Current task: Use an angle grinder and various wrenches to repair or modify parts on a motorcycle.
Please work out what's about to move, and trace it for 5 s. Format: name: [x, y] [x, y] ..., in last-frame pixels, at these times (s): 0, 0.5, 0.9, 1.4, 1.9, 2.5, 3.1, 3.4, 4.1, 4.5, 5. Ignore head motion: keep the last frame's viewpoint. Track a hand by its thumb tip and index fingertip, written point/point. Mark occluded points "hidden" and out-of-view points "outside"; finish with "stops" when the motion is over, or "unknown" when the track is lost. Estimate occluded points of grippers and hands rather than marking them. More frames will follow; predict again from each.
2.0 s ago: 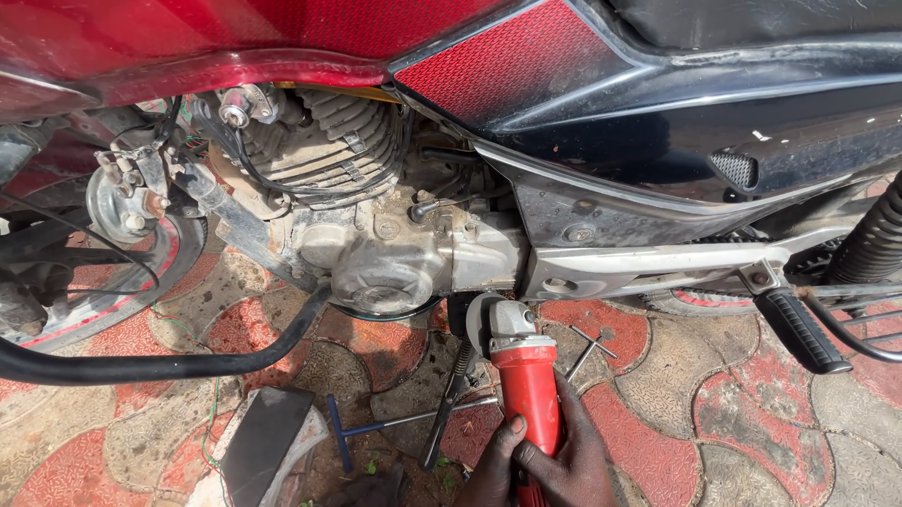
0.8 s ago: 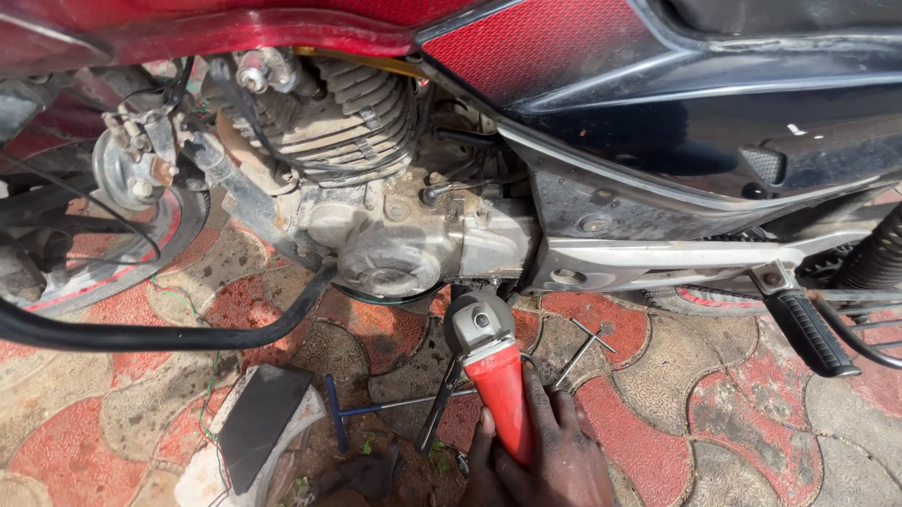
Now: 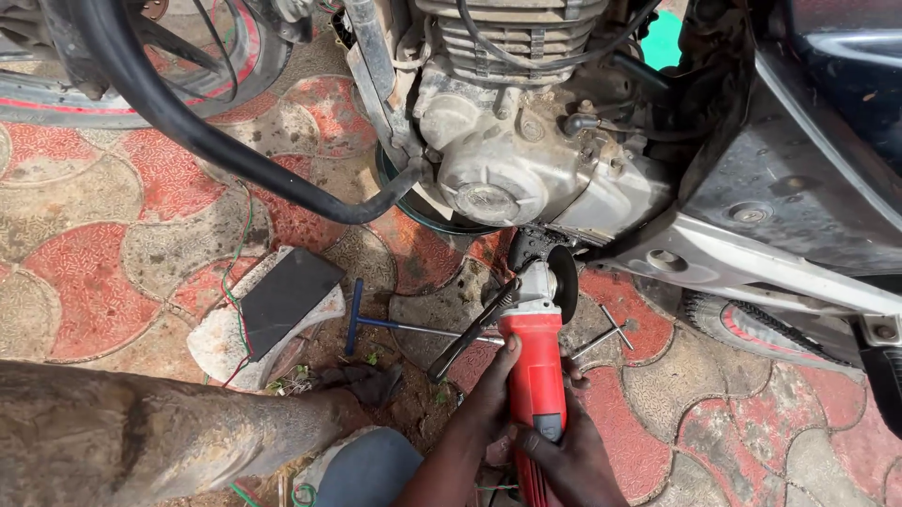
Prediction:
red angle grinder: [536, 366] [533, 367] [528, 354] [531, 353] [532, 353] [543, 349] [544, 344] [544, 345] [585, 355] [591, 384] [602, 415]
left hand: [512, 343]/[555, 360] [540, 341]/[542, 339] [528, 327]/[541, 331] [532, 326]/[543, 329] [533, 325]/[542, 323] [540, 324]/[549, 321] [538, 319]/[547, 316] [540, 321]/[547, 317] [576, 337]/[587, 338] [583, 366]/[598, 360] [596, 418]/[605, 408]
right hand: [516, 430]/[536, 385] [511, 420]/[536, 377] [501, 403]/[527, 374] [499, 399]/[524, 371] [503, 399]/[524, 373] [520, 399]/[538, 369] [526, 398]/[545, 373] [523, 396]/[541, 372] [571, 414]/[582, 393] [587, 437]/[607, 418] [615, 477]/[622, 436]

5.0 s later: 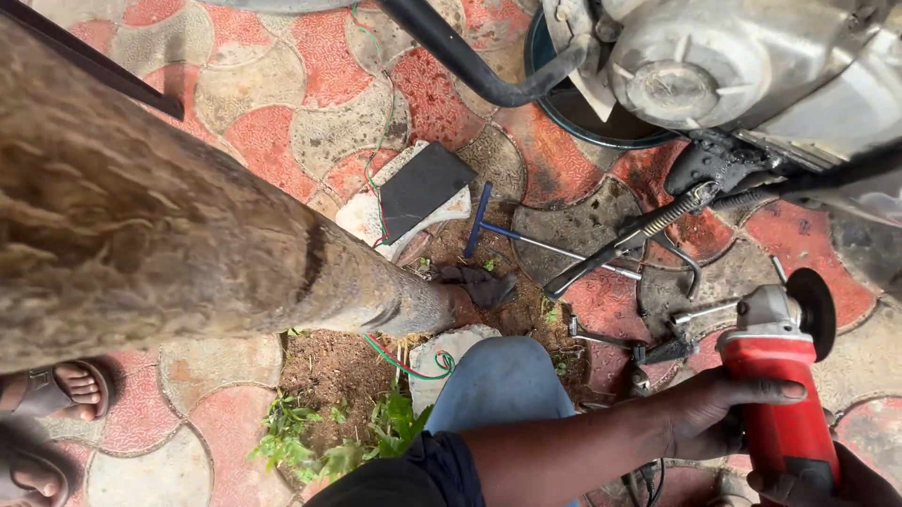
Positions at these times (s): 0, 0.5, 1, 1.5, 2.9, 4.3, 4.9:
red angle grinder: [778, 404] [768, 386] [791, 363] [778, 339] [802, 327] [826, 310] [827, 309]
left hand: [790, 399]/[799, 395] [785, 363]/[781, 354] [828, 337]/[820, 314] [801, 315]/[799, 296] [813, 296]/[806, 292] [818, 281]/[828, 276] [822, 279]/[833, 274]
right hand: [766, 476]/[787, 439] [732, 447]/[753, 412] [782, 419]/[789, 400] [765, 388]/[776, 379] [793, 372]/[818, 367] [832, 367]/[859, 354] [830, 367]/[852, 356]

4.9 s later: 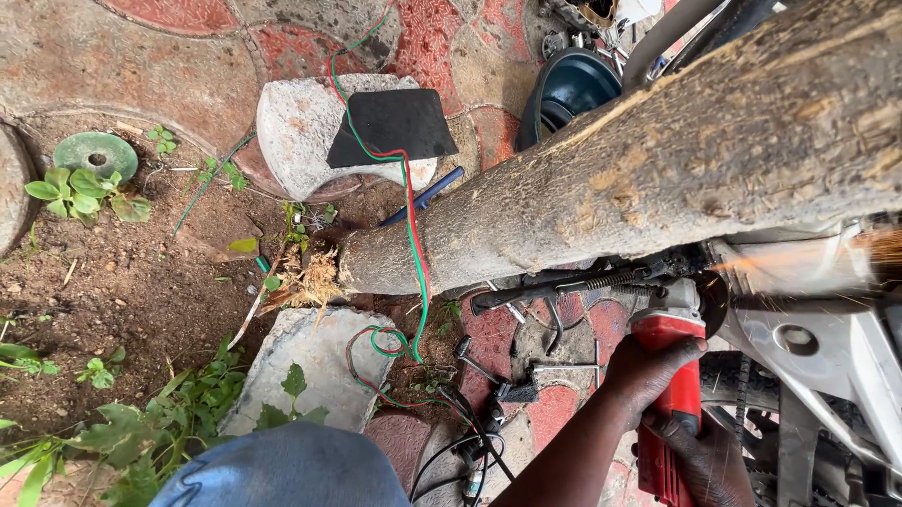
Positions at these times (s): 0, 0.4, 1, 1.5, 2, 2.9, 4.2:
red angle grinder: [671, 372] [681, 374] [685, 379] [678, 383] [707, 399] [661, 397] [681, 377]
left hand: [701, 347]/[686, 347] [711, 350]/[696, 349] [708, 351]/[699, 354] [704, 355]/[697, 356] [713, 376]/[694, 372] [706, 389]/[687, 375] [717, 374]/[683, 362]
right hand: [655, 418]/[655, 412] [664, 421]/[670, 417] [667, 424]/[669, 421] [659, 429]/[665, 428] [709, 426]/[707, 388] [625, 433]/[629, 419] [651, 410]/[672, 409]

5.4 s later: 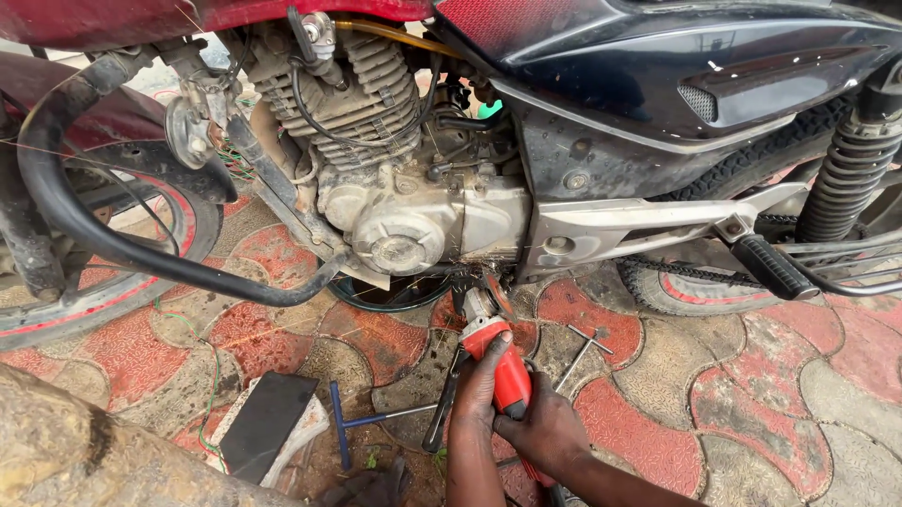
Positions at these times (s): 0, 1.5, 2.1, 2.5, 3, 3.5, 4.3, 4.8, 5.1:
red angle grinder: [499, 359] [488, 372] [496, 355] [494, 352] [495, 351] [506, 348] [515, 350] stops
left hand: [505, 338]/[504, 341] [480, 340]/[495, 355] [486, 324]/[496, 340] [482, 323]/[495, 343] [478, 325]/[499, 348] [488, 326]/[506, 352] [498, 325]/[520, 354] stops
right hand: [493, 420]/[529, 384] [489, 439]/[530, 366] [496, 409]/[536, 351] [499, 408]/[536, 350] [512, 411]/[536, 347] [510, 403]/[545, 352] [514, 403]/[553, 359] stops

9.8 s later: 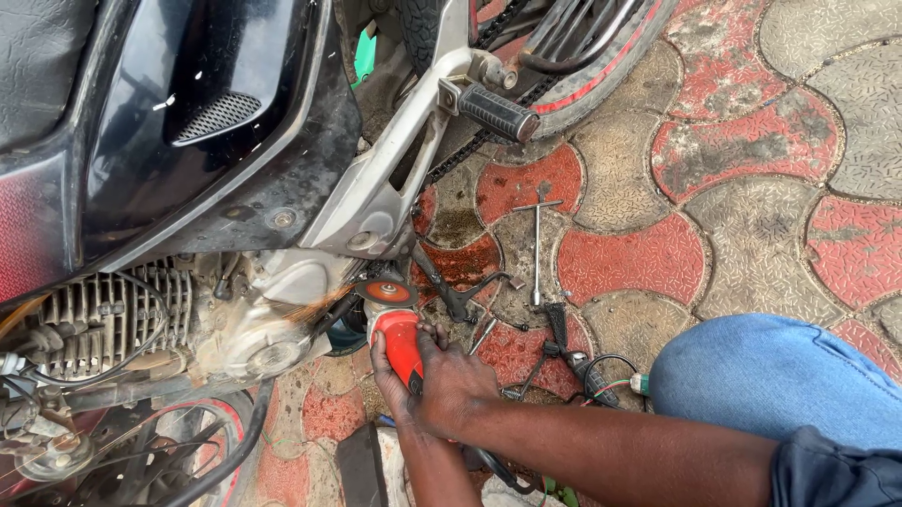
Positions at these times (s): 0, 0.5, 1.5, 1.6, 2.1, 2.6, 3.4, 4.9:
right hand: [417, 408]/[430, 326] [424, 413]/[432, 325] [421, 410]/[428, 324] [424, 413]/[428, 325] [429, 407]/[430, 324] [425, 415]/[421, 324] [426, 405]/[429, 319] [439, 396]/[428, 319]

